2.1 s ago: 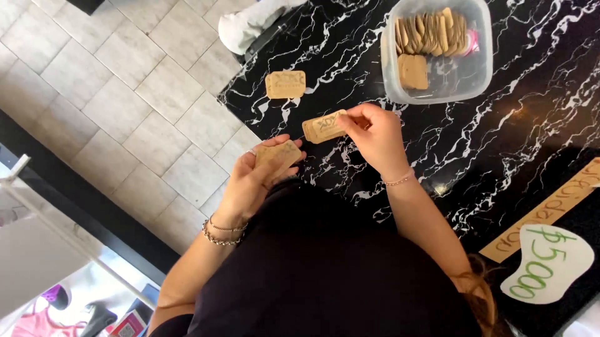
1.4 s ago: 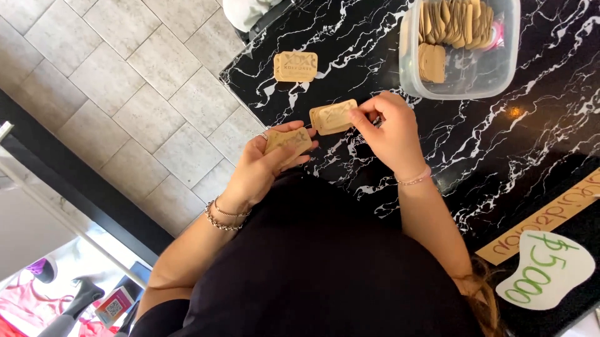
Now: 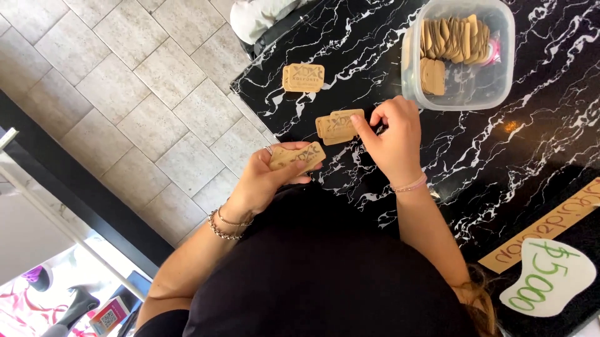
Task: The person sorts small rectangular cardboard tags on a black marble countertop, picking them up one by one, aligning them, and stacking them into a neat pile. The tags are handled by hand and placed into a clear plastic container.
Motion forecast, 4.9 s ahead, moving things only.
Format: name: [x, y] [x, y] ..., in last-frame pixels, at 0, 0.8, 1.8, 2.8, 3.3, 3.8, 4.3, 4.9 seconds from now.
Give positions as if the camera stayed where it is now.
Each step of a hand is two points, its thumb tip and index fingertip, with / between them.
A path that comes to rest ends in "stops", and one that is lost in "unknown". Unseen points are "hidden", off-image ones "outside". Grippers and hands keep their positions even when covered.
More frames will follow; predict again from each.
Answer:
right hand: [352, 114]/[373, 125] [330, 147]/[348, 141] [325, 160]/[348, 163] [329, 147]/[337, 147] [339, 134]/[358, 132] [352, 125]/[366, 132] [342, 137]/[353, 141] [338, 137]/[353, 142]

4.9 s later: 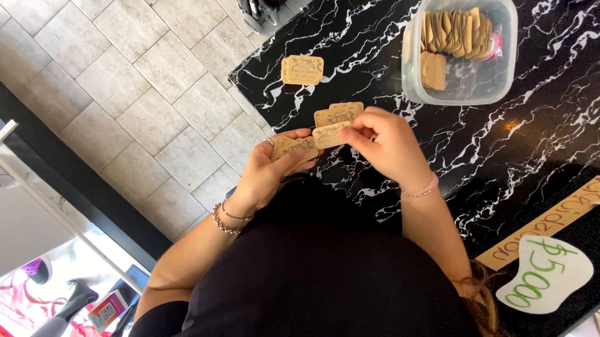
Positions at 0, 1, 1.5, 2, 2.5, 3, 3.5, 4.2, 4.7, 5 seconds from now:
bunch of printed cardboard tags: [294, 149] [302, 153] [301, 155] [302, 156] [298, 152] [298, 158] [297, 155] [297, 155] [300, 155] [305, 156]
left hand: [307, 149]/[309, 134] [312, 163]/[310, 150] [306, 159]/[307, 152] [309, 162]/[317, 143] [307, 158]/[313, 144] [308, 159]/[317, 141] [308, 159]/[315, 140] [304, 156]/[314, 137] [311, 158]/[317, 140] [317, 166]/[319, 158]
right hand: [336, 133]/[352, 139] [331, 141]/[351, 140] [344, 125]/[363, 132] [355, 116]/[380, 124] [355, 119]/[370, 126] [352, 120]/[368, 131] [346, 131]/[359, 138] [352, 119]/[368, 132] [350, 126]/[364, 139] [329, 151]/[348, 157]

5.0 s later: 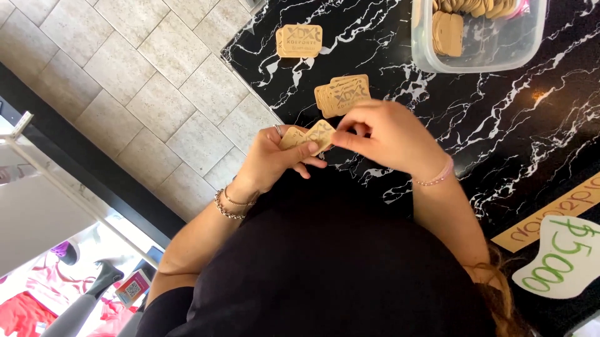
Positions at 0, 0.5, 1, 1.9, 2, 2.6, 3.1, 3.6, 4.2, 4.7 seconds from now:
bunch of printed cardboard tags: [306, 138] [306, 139] [304, 137] [283, 137] [281, 134] [297, 130] [299, 133] hidden hidden hidden
left hand: [317, 147]/[321, 139] [316, 146]/[319, 136] [310, 142]/[318, 130] [306, 132]/[304, 127] [308, 133]/[302, 125] [303, 137]/[303, 113] [293, 121]/[303, 130] [316, 134]/[315, 109] [354, 112]/[331, 65] [340, 116]/[336, 83]
right hand: [331, 131]/[351, 137] [337, 126]/[355, 131] [356, 103]/[381, 120] [317, 159]/[321, 154] [326, 137]/[323, 137] [320, 135]/[329, 113] [328, 125]/[339, 125] [368, 131]/[372, 123] [350, 110]/[345, 63] [357, 109]/[346, 83]

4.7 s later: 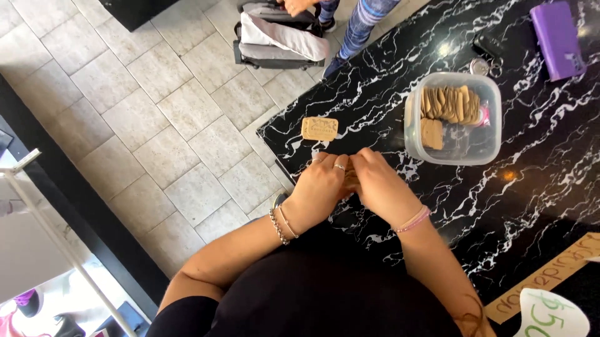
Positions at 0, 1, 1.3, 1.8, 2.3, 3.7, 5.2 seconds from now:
thick stack of cardboard tags: [350, 174] [346, 182] [344, 184] [341, 178] hidden [336, 179] [335, 175]
left hand: [346, 188]/[345, 163] [331, 188]/[350, 158] [331, 202]/[342, 163] [334, 199]/[340, 160] [331, 190]/[345, 158] [330, 138]/[325, 115] [318, 131]/[320, 124]
right hand: [360, 184]/[352, 162] [355, 187]/[344, 169] [347, 194]/[341, 169] [348, 196]/[343, 167] [346, 190]/[346, 165] [347, 185]/[338, 166] [346, 183]/[338, 164]

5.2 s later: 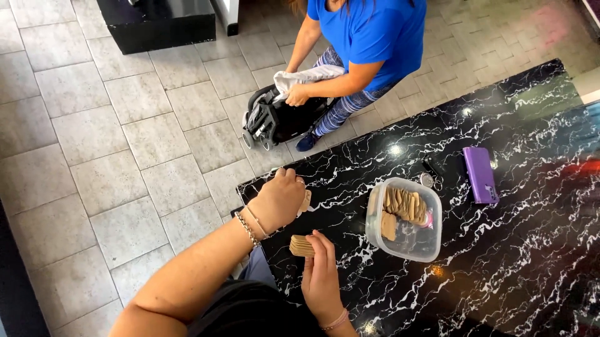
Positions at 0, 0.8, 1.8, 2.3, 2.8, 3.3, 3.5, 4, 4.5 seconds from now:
small stack of cardboard tags: [305, 200] [302, 218] hidden hidden hidden hidden hidden hidden hidden
thick stack of cardboard tags: [302, 246] [304, 238] [294, 238] [299, 236] [297, 242] [292, 271] [296, 273] [293, 280] [311, 245]
left hand: [292, 199]/[295, 193] [282, 220]/[298, 217] [287, 261]/[299, 216] [297, 249]/[300, 218] [292, 257]/[297, 220] [294, 313]/[320, 260] [305, 306]/[318, 267] [305, 309]/[316, 275] [307, 262]/[319, 228]
right hand: [311, 256]/[308, 236] [310, 246]/[308, 229] [300, 248]/[301, 218] [305, 250]/[304, 220] [297, 253]/[304, 223] [302, 285]/[293, 253] [312, 269]/[296, 258] [306, 283]/[290, 256] [303, 258]/[314, 227]

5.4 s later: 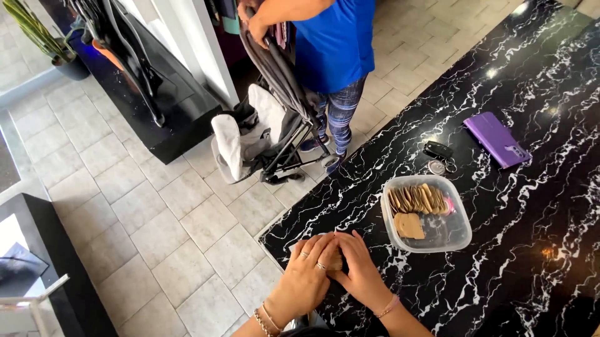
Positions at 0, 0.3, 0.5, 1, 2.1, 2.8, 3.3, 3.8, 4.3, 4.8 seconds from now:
thick stack of cardboard tags: [335, 261] [331, 260] [328, 259] [324, 288] [328, 299] [322, 297] [336, 290] [351, 283] [346, 279] [336, 296]
left hand: [329, 274]/[336, 238] [373, 242]/[375, 203] [287, 232]/[172, 203] [334, 304]/[332, 269] [343, 298]/[342, 289] [333, 291]/[335, 285] unknown
right hand: [326, 269]/[329, 242] [324, 274]/[327, 247] [324, 275]/[330, 245] [330, 288]/[324, 267] [315, 322]/[320, 279] [307, 314]/[313, 277] unknown

